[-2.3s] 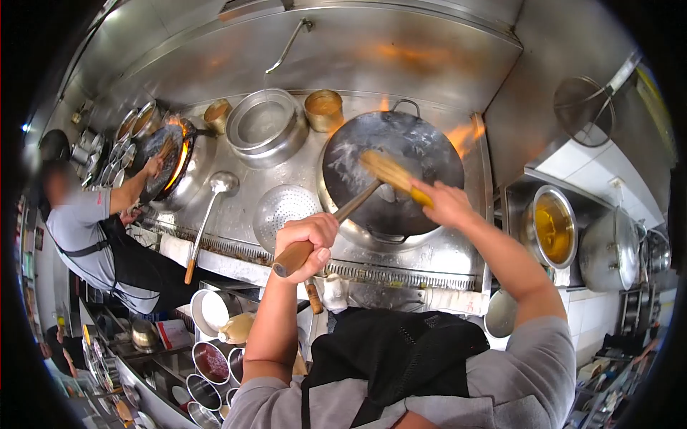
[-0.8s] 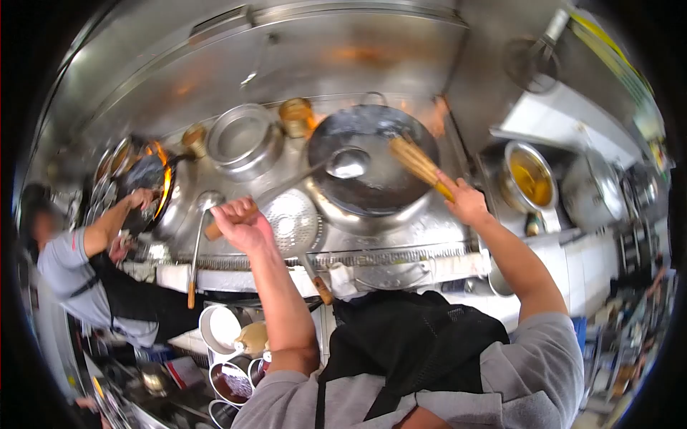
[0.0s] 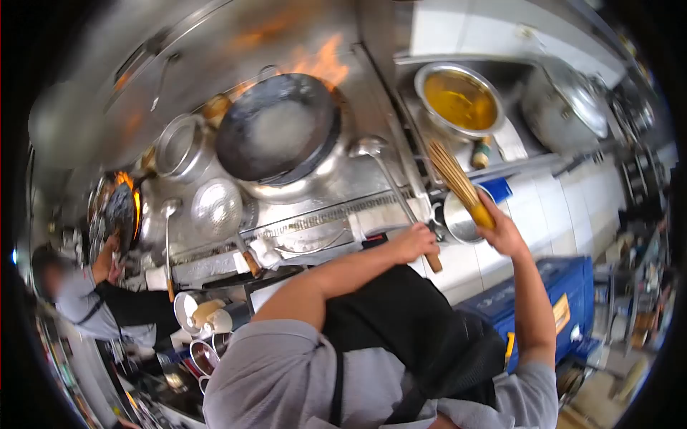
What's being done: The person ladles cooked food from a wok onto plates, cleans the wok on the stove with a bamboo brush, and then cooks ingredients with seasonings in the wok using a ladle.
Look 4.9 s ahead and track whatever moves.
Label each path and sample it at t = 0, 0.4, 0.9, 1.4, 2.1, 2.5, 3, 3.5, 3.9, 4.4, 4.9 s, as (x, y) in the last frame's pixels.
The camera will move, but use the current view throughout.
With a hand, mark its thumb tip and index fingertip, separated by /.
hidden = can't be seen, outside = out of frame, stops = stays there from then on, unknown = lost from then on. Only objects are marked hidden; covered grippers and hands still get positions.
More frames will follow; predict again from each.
black wok: (279, 129) (279, 129) (279, 129) (279, 129) (269, 130) (265, 129) stops
bamboo brush with yellow handle: (462, 186) (408, 171) (246, 135) (297, 135) (268, 150) (231, 150) (285, 131) (294, 121) (244, 123) (291, 125) (301, 103)
white cloth: (265, 252) (265, 252) (259, 246) (241, 265) (223, 174) (224, 173) (223, 173) (225, 176) stops
left hand: (422, 252)/(434, 251) (316, 228)/(308, 212) (265, 248)/(241, 240) (231, 256)/(232, 249) (224, 171)/(212, 179) (224, 174)/(211, 178) (224, 170)/(212, 176) (224, 177)/(212, 180) stops
right hand: (478, 231)/(481, 191) (424, 204)/(423, 169) (255, 138)/(258, 129) (300, 128)/(297, 124) (275, 141)/(274, 136) (244, 151)/(245, 139) (284, 132)/(292, 124) (299, 121)/(299, 114) (257, 130)/(258, 117) (290, 125)/(297, 121) (305, 103)/(304, 94)

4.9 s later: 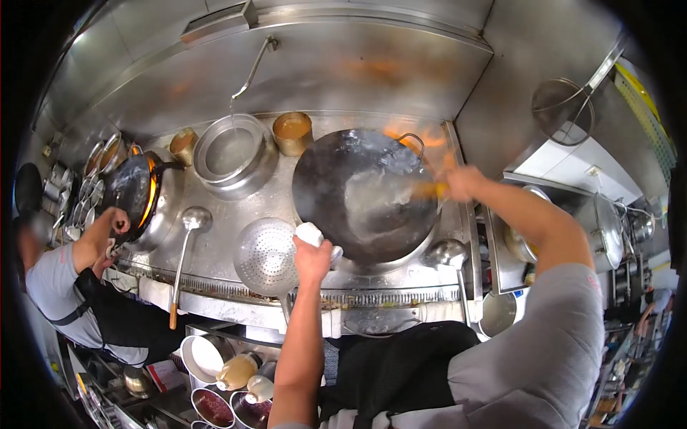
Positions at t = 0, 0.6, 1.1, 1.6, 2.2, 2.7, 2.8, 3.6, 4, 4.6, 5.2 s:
bamboo brush with yellow handle: (427, 190) (326, 181) (360, 172) (411, 165) (410, 240) (372, 223) (410, 218) (353, 198) (401, 237) (407, 198) (410, 176)
white cloth: (315, 238) (317, 238) (317, 238) (316, 240) (305, 269) (316, 242) stops
left hand: (325, 242)/(302, 237) (326, 243)/(301, 239) (328, 242)/(302, 240) (327, 242)/(302, 240) (300, 262)/(297, 262) (327, 243)/(305, 242) (326, 244)/(304, 243) (331, 244)/(304, 241) stops
right hand: (435, 195)/(430, 180) (338, 200)/(344, 185) (374, 191)/(378, 181) (418, 183)/(423, 176) (426, 239)/(420, 225) (393, 234)/(387, 218) (425, 222)/(419, 207) (365, 203)/(367, 196) (412, 234)/(411, 223) (414, 200)/(419, 192) (416, 190)/(415, 175)

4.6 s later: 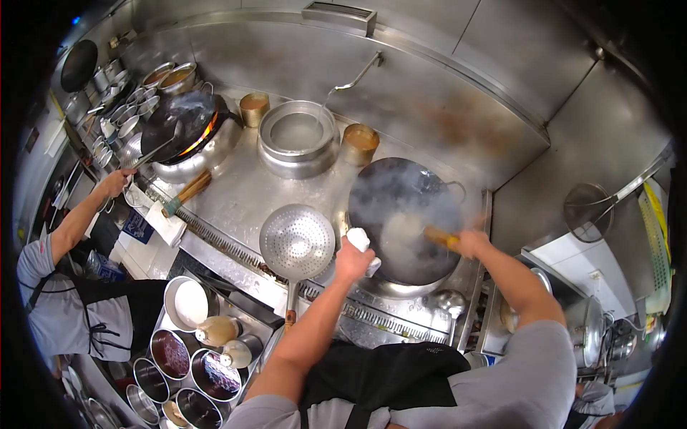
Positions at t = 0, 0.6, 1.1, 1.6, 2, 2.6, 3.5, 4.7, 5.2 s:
black wok: (406, 221) (406, 221) (408, 222) (406, 223) (407, 221) (407, 222) (407, 223) (456, 245) (400, 233)
bamboo brush with yellow handle: (442, 238) (449, 222) (390, 200) (407, 211) (461, 212) (454, 226) (389, 225) (467, 288) (486, 294)
white cloth: (362, 245) (359, 244) (356, 239) (354, 238) (353, 238) (353, 236) (351, 240) (453, 272) (341, 243)
left hand: (370, 251)/(346, 239) (368, 250)/(348, 240) (367, 246)/(346, 236) (365, 246)/(348, 233) (363, 246)/(351, 233) (358, 245)/(355, 235) (360, 247)/(351, 233) (444, 289)/(456, 259) (353, 251)/(344, 235)
right hand: (448, 242)/(452, 238) (451, 235)/(453, 223) (395, 221)/(400, 216) (410, 231)/(416, 226) (465, 225)/(466, 226) (456, 236)/(459, 232) (407, 237)/(409, 228) (473, 301)/(472, 294) (493, 312)/(488, 304)

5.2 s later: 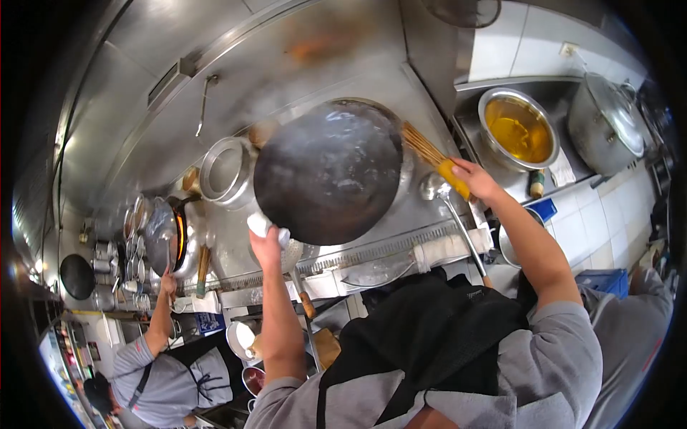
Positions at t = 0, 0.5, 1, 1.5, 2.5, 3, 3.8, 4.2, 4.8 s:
black wok: (328, 173) (336, 154) (334, 155) (334, 155) (334, 155) (334, 155) (333, 161) (331, 160) (327, 160)
steel ladle with wooden handle: (459, 225) (456, 220) (467, 209) (242, 163) (245, 155) (383, 139) (446, 206) stops
bamboo brush with yellow handle: (438, 160) (428, 229) (428, 229) (428, 229) (428, 229) (428, 229) (433, 230) (415, 194) (314, 181)
white cloth: (265, 227) (337, 224) (252, 288) (267, 336) (283, 294) (315, 268) (284, 216) (284, 208) (282, 208)
left hand: (275, 226)/(264, 220) (334, 215)/(342, 220) (244, 283)/(253, 276) (265, 334)/(267, 330) (288, 295)/(282, 282) (313, 260)/(320, 257) (291, 211)/(289, 208) (290, 202)/(283, 205) (290, 208)/(279, 209)
right hand: (452, 173)/(448, 167) (455, 250)/(458, 234) (475, 279)/(478, 276) (248, 186)/(249, 179) (251, 172)/(254, 166) (427, 213)/(424, 173) (447, 250)/(455, 235) (427, 232)/(436, 200) (327, 184)/(325, 172)

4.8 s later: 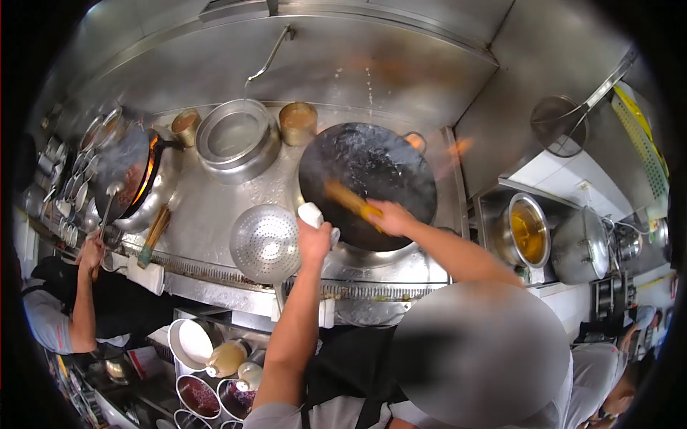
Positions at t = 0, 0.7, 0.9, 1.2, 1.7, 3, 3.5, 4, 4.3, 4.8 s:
black wok: (367, 187) (370, 187) (370, 187) (370, 187) (371, 187) (365, 187) (366, 186) (362, 182) (349, 194) (377, 184)
bamboo brush with yellow handle: (356, 205) (416, 213) (375, 160) (373, 149) (385, 162) (372, 215) (346, 189) (357, 176) (399, 220) (444, 251)
white cloth: (315, 218) (321, 224) (322, 227) (321, 228) (324, 226) (317, 225) (317, 221) (321, 224) (294, 228) (325, 200)
left hand: (327, 224)/(307, 217) (332, 226)/(314, 221) (332, 229)/(318, 223) (334, 229)/(319, 224) (336, 235)/(331, 229) (328, 232)/(317, 223) (327, 229)/(313, 224) (331, 230)/(309, 227) (307, 239)/(290, 225) (336, 218)/(319, 197)
right hand: (373, 215)/(372, 201) (433, 216)/(429, 205) (387, 185)/(390, 173) (371, 179)/(377, 162) (399, 181)/(402, 176) (388, 226)/(386, 212) (364, 209)/(367, 194) (375, 194)/(378, 181) (421, 234)/(422, 215) (450, 262)/(454, 254)

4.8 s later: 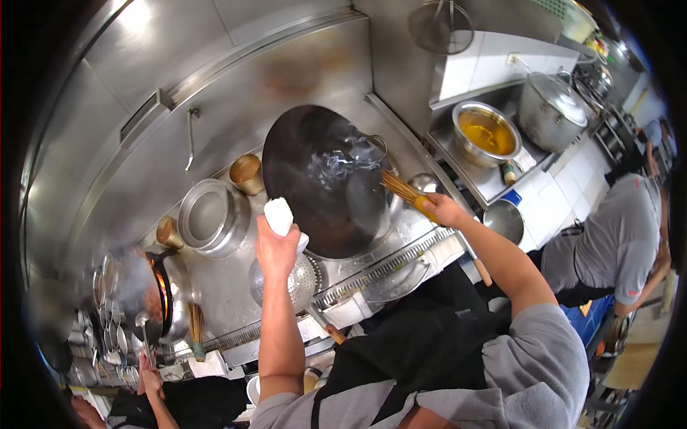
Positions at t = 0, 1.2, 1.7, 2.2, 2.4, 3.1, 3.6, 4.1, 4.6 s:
bamboo brush with yellow handle: (412, 196) (329, 143) (366, 85) (356, 183) (413, 110) (420, 235) stops
white cloth: (282, 220) (351, 237) (353, 302) (355, 301) (352, 302) (353, 311) stops
left hand: (295, 228)/(276, 221) (358, 229)/(346, 230) (358, 306)/(342, 299) (362, 308)/(343, 299) (359, 307)/(335, 298) (423, 360)/(406, 365) (480, 395)/(471, 403) outside outside
right hand: (424, 202)/(426, 193) (337, 167)/(340, 148) (371, 112)/(372, 94) (369, 182)/(357, 170) (408, 130)/(413, 117) (413, 284)/(412, 286) (421, 290)/(422, 294) (412, 306)/(414, 309) (423, 358)/(421, 355)

